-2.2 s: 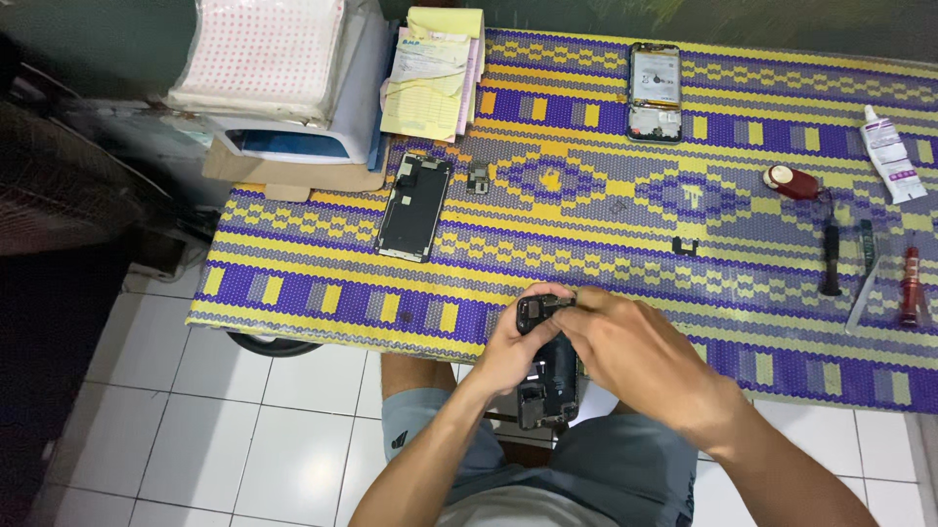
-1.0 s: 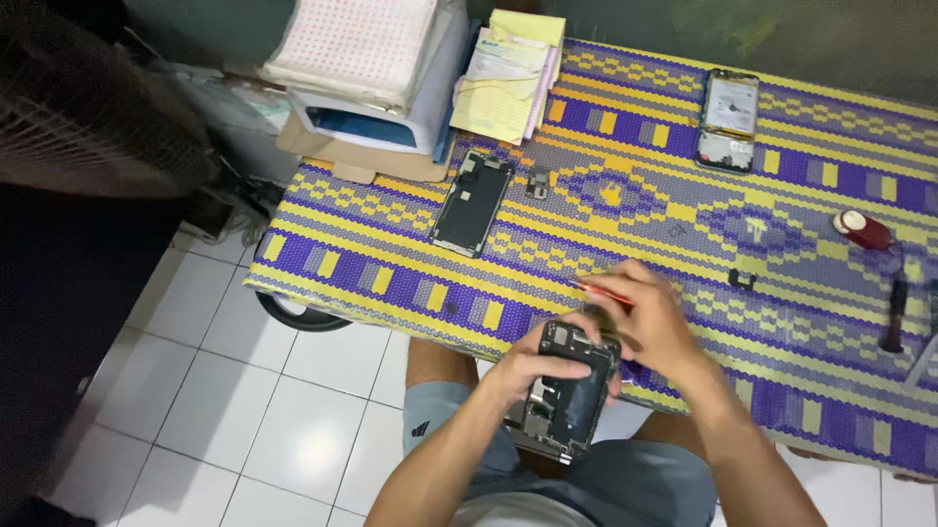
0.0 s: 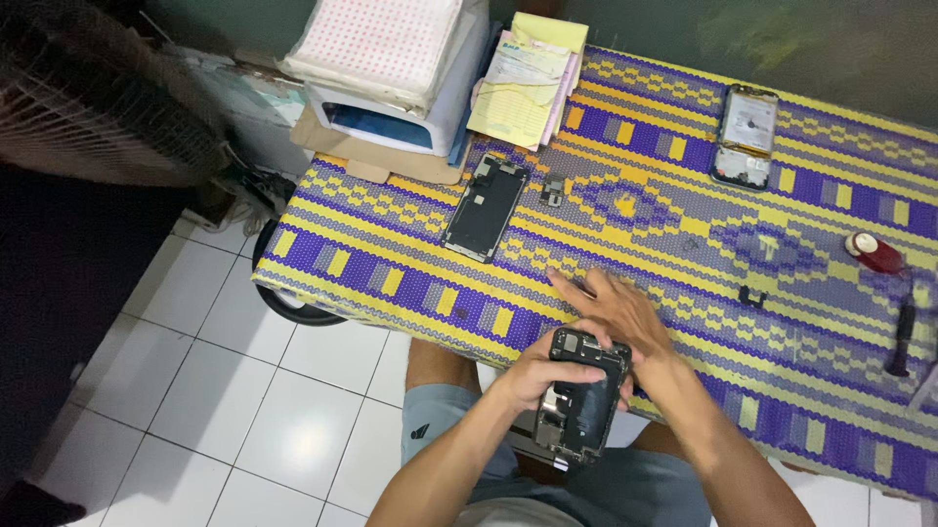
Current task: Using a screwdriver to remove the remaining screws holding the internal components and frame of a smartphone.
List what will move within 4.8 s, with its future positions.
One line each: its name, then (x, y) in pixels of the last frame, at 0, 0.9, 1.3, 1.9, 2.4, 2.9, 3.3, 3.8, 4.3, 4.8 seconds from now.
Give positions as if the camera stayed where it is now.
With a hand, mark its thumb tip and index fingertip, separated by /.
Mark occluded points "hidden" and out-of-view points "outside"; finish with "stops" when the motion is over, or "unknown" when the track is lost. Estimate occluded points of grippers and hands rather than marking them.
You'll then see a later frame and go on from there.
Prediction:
open black smartphone chassis: (580, 397) (591, 377) (593, 376) (597, 382) stops
slim red-orange screwdriver: hidden (654, 362) (653, 360) hidden hidden hidden hidden hidden hidden (639, 347)
left hand: (626, 408)/(637, 358) (613, 359)/(618, 323) (628, 359)/(632, 311) (623, 361)/(632, 318) (628, 370)/(638, 322) (622, 362)/(632, 320) (625, 368)/(638, 323) (624, 369)/(636, 326) (623, 364)/(633, 321) (624, 371)/(636, 325)
right hand: (569, 337)/(551, 280) (639, 368)/(634, 345) (639, 360)/(628, 347) (637, 354)/(631, 377) (639, 351)/(624, 356) (647, 363)/(626, 352) (639, 370)/(622, 360) (640, 358)/(627, 359) (633, 345)/(634, 354) (640, 353)/(629, 352)

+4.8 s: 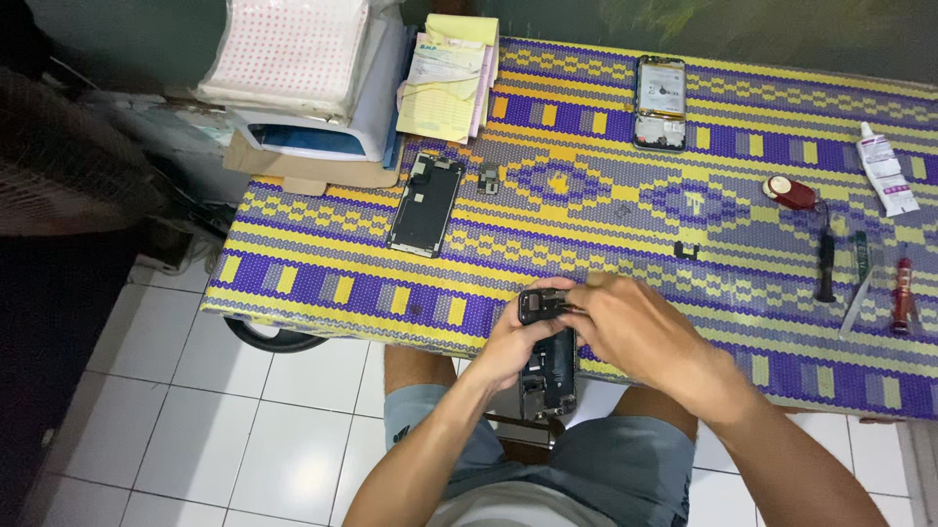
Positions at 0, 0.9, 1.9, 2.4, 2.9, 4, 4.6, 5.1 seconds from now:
slim red-orange screwdriver: (576, 310) hidden (624, 312) (611, 315) (610, 315) hidden hidden hidden
right hand: (577, 316)/(570, 318) (582, 317)/(578, 338) (596, 321)/(584, 326) (585, 330)/(569, 317) (586, 330)/(569, 321) (586, 334)/(577, 326) (605, 334)/(599, 355) (589, 332)/(585, 345)

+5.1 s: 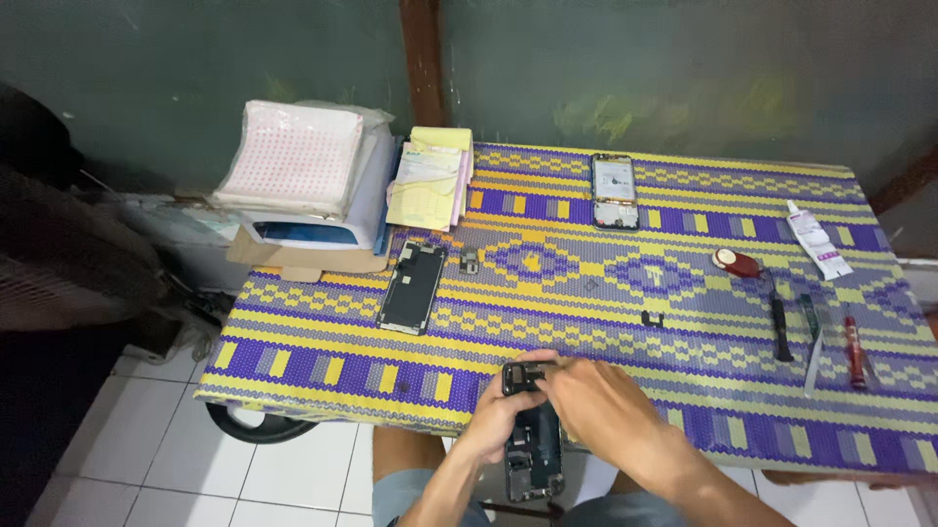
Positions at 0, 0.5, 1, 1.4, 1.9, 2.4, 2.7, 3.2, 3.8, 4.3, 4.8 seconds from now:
open black smartphone chassis: (532, 432) (529, 428) (529, 430) (515, 446) (511, 448) (511, 446) (511, 445) (521, 429) (528, 425) stops
slim red-orange screwdriver: hidden hidden (575, 365) (533, 344) hidden hidden hidden (562, 328) (576, 392) stops
left hand: (546, 401)/(554, 364) (546, 406)/(554, 365) (545, 405)/(555, 372) (526, 441)/(543, 407) (520, 446)/(539, 410) (521, 442)/(540, 408) (523, 437)/(540, 405) (533, 415)/(545, 359) stops
right hand: (566, 400)/(563, 413) (560, 398)/(554, 413) (554, 374)/(543, 367) (521, 350)/(511, 344) (508, 349)/(489, 342) (514, 370)/(483, 340) (524, 365)/(482, 337) (564, 345)/(544, 321) (563, 399)/(560, 394) (559, 398)/(552, 385) (560, 399)/(552, 382)

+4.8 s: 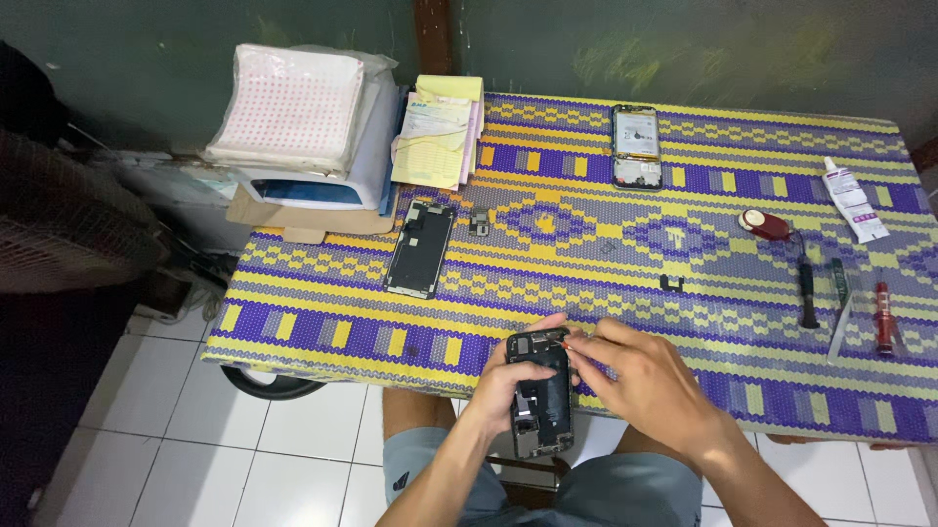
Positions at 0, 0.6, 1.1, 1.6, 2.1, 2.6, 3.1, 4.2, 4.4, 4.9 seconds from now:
open black smartphone chassis: (539, 392) (550, 396) (550, 396) (547, 389) (545, 391) (545, 391) (546, 390) (546, 390) (545, 391) (536, 412)
slim red-orange screwdriver: (589, 360) hidden hidden hidden (580, 338) (586, 340) (587, 341) (598, 341) (610, 329) (548, 298)
left hand: (552, 382)/(565, 323) (571, 394)/(576, 322) (576, 389)/(583, 321) (578, 378)/(581, 335) (583, 376)/(585, 335) (582, 372)/(583, 334) (578, 372)/(582, 333) (566, 373)/(573, 320) (567, 373)/(575, 337) (544, 416)/(585, 368)
right hand: (575, 366)/(566, 349) (581, 351)/(574, 368) (581, 348)/(578, 363) (567, 337)/(566, 346) (574, 343)/(562, 340) (581, 342)/(569, 339) (578, 345)/(567, 340) (591, 348)/(578, 357) (587, 335)/(573, 332) (540, 309)/(528, 295)

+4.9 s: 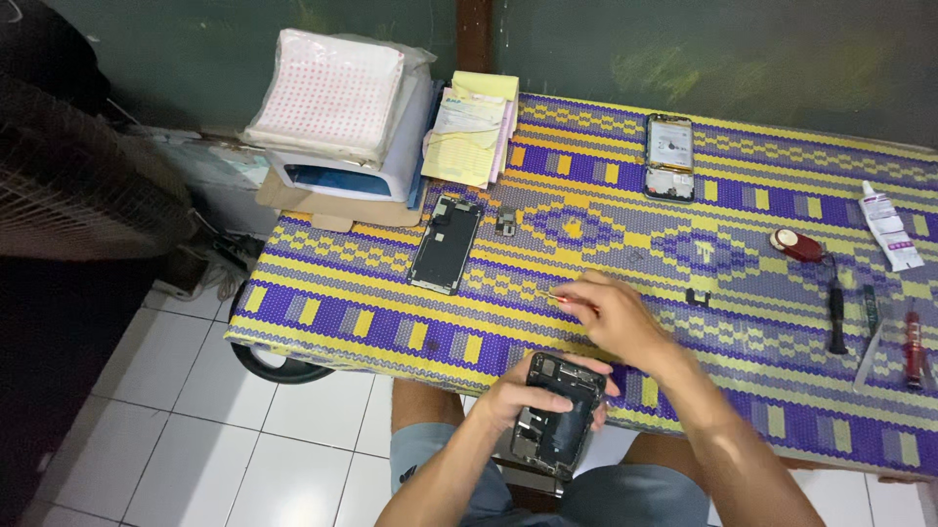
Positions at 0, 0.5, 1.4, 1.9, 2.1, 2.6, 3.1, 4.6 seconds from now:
open black smartphone chassis: (558, 414) (553, 405) (555, 394) (560, 393) (560, 393) (560, 394) (567, 397) (569, 400)
slim red-orange screwdriver: (573, 302) (579, 297) (591, 289) (624, 360) (616, 360) (608, 359) hidden hidden
left hand: (567, 419)/(610, 374) (563, 399)/(598, 348) (572, 383)/(597, 330) (578, 381)/(594, 330) (579, 380)/(595, 328) (581, 383)/(595, 328) (593, 378)/(602, 338) (606, 383)/(607, 360)
right hand: (565, 312)/(553, 297) (553, 317)/(524, 297) (592, 303)/(569, 276) (605, 365)/(596, 351) (598, 364)/(590, 359) (588, 363)/(580, 347) (588, 356)/(598, 378) (598, 355)/(580, 344)

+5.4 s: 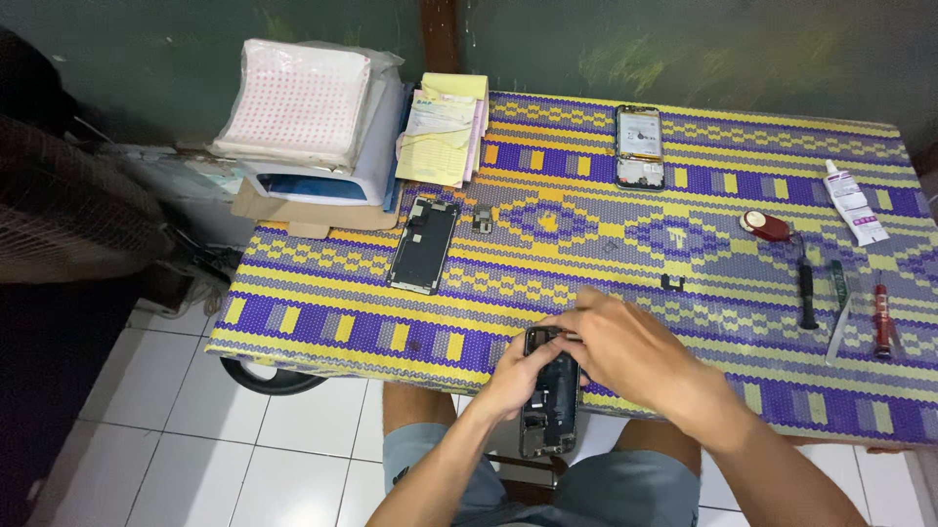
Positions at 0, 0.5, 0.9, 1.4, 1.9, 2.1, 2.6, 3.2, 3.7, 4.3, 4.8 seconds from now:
open black smartphone chassis: (550, 391) (550, 394) (551, 391) (538, 407) (537, 411) (536, 410) (537, 409) (538, 406) (540, 387) stops
slim red-orange screwdriver: hidden hidden hidden (557, 286) hidden hidden hidden hidden (591, 284) (617, 352) (612, 349)
left hand: (576, 349)/(583, 350) (566, 345)/(571, 339) (577, 347)/(583, 328) (558, 380)/(589, 364) (554, 383)/(587, 369) (554, 382)/(589, 366) (553, 382)/(584, 363) (552, 376)/(578, 358) (552, 355)/(571, 318) stops
right hand: (564, 343)/(555, 335) (574, 354)/(564, 350) (576, 344)/(568, 358) (557, 294)/(540, 287) (532, 290)/(495, 294) (534, 290)/(492, 293) (540, 295)/(497, 295) (544, 295)/(497, 291) (593, 296)/(567, 273) (597, 361)/(582, 342) (590, 357)/(577, 342)

